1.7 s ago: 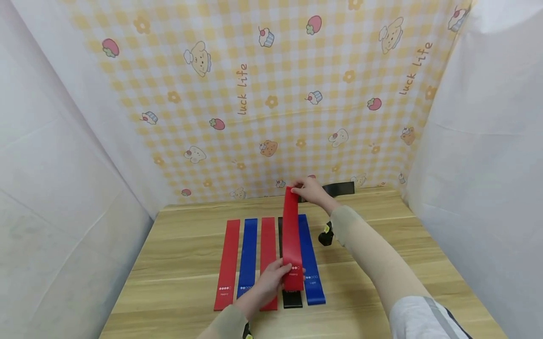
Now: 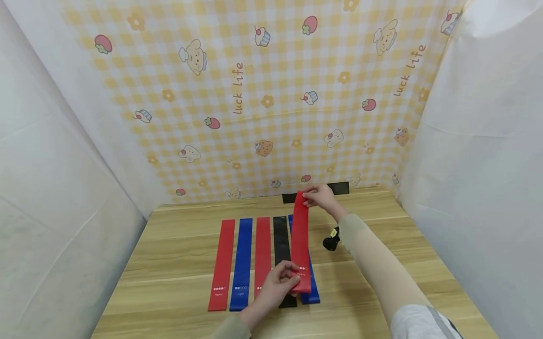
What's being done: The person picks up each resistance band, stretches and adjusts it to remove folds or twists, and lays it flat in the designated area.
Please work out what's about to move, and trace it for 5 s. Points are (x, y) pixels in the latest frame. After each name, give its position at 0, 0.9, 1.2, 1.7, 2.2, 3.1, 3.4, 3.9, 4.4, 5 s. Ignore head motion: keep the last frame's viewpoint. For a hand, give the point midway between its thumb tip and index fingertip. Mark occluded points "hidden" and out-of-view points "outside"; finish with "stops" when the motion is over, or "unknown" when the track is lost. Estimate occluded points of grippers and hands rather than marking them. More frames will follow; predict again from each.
red resistance band: (300, 241) (310, 243) (315, 244) (320, 245) (323, 247) (322, 248) (322, 249) (322, 251) stops
left hand: (297, 274) (313, 283) (318, 283) (325, 286) (329, 287) (330, 289) (330, 291) (331, 293) stops
right hand: (300, 193) (305, 195) (308, 197) (314, 200) (317, 202) (316, 205) (316, 207) (316, 209) (315, 212) (313, 214)

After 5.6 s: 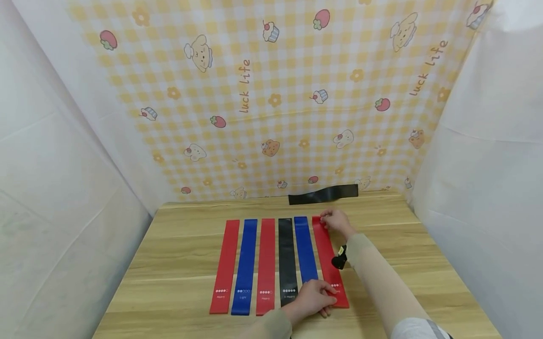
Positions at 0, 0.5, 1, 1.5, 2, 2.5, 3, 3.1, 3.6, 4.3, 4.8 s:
black resistance band: (323, 195) (323, 195) (323, 195) (323, 195) (323, 195) (323, 194) (315, 191) (314, 188) (302, 175) (285, 186) (288, 210)
left hand: (335, 302) (336, 302) (336, 301) (334, 301) (335, 301) (334, 300) (316, 256) (307, 245) (284, 228) (268, 219) (270, 219)
right hand: (320, 219) (318, 219) (325, 210) (329, 204) (332, 198) (331, 195) (326, 186) (325, 184) (314, 169) (308, 179) (312, 199)

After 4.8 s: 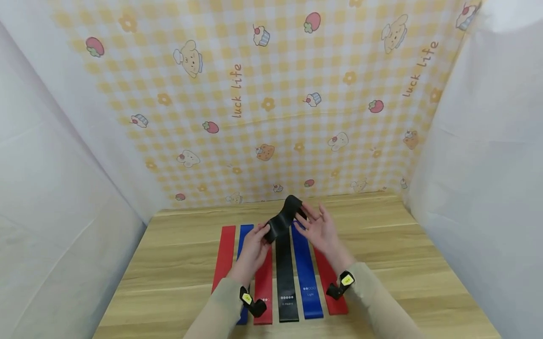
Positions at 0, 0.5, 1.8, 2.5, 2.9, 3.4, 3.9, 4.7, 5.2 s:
black resistance band: (284, 216) (292, 229) (291, 242) (286, 245) (282, 240) (281, 238) (278, 242) (272, 246) (271, 244)
left hand: (266, 225) (281, 232) (268, 259) (254, 263) (244, 256) (233, 250) (229, 246) (223, 248) (220, 245)
right hand: (308, 203) (314, 217) (312, 218) (314, 222) (314, 223) (313, 231) (313, 236) (309, 238) (308, 234)

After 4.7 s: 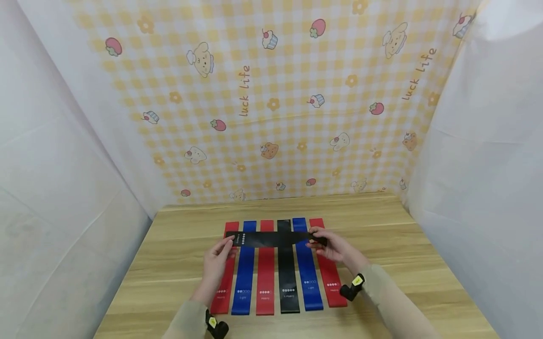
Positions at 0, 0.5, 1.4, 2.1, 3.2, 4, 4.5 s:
black resistance band: (275, 239) (274, 238) (276, 230) (281, 229) (292, 229) (303, 234) (314, 237)
left hand: (228, 240) (224, 238) (237, 257) (251, 269) (276, 275) (299, 283) (313, 285)
right hand: (311, 233) (310, 229) (312, 205) (306, 194) (306, 186) (309, 188) (317, 192)

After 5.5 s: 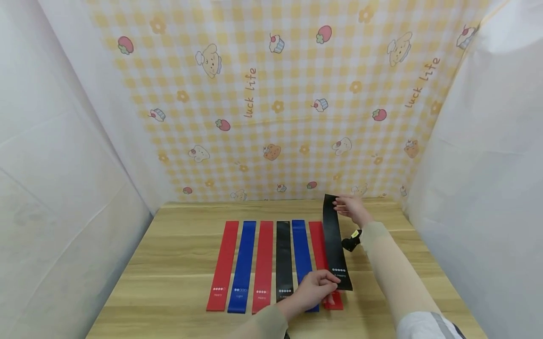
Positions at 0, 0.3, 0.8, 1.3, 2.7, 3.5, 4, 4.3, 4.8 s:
black resistance band: (333, 242) (337, 244) (340, 245) (345, 247) (344, 254) (342, 257) stops
left hand: (337, 287) (343, 289) (348, 291) (355, 294) (357, 299) (358, 301) stops
right hand: (335, 198) (338, 199) (341, 200) (343, 203) (342, 210) (338, 214) stops

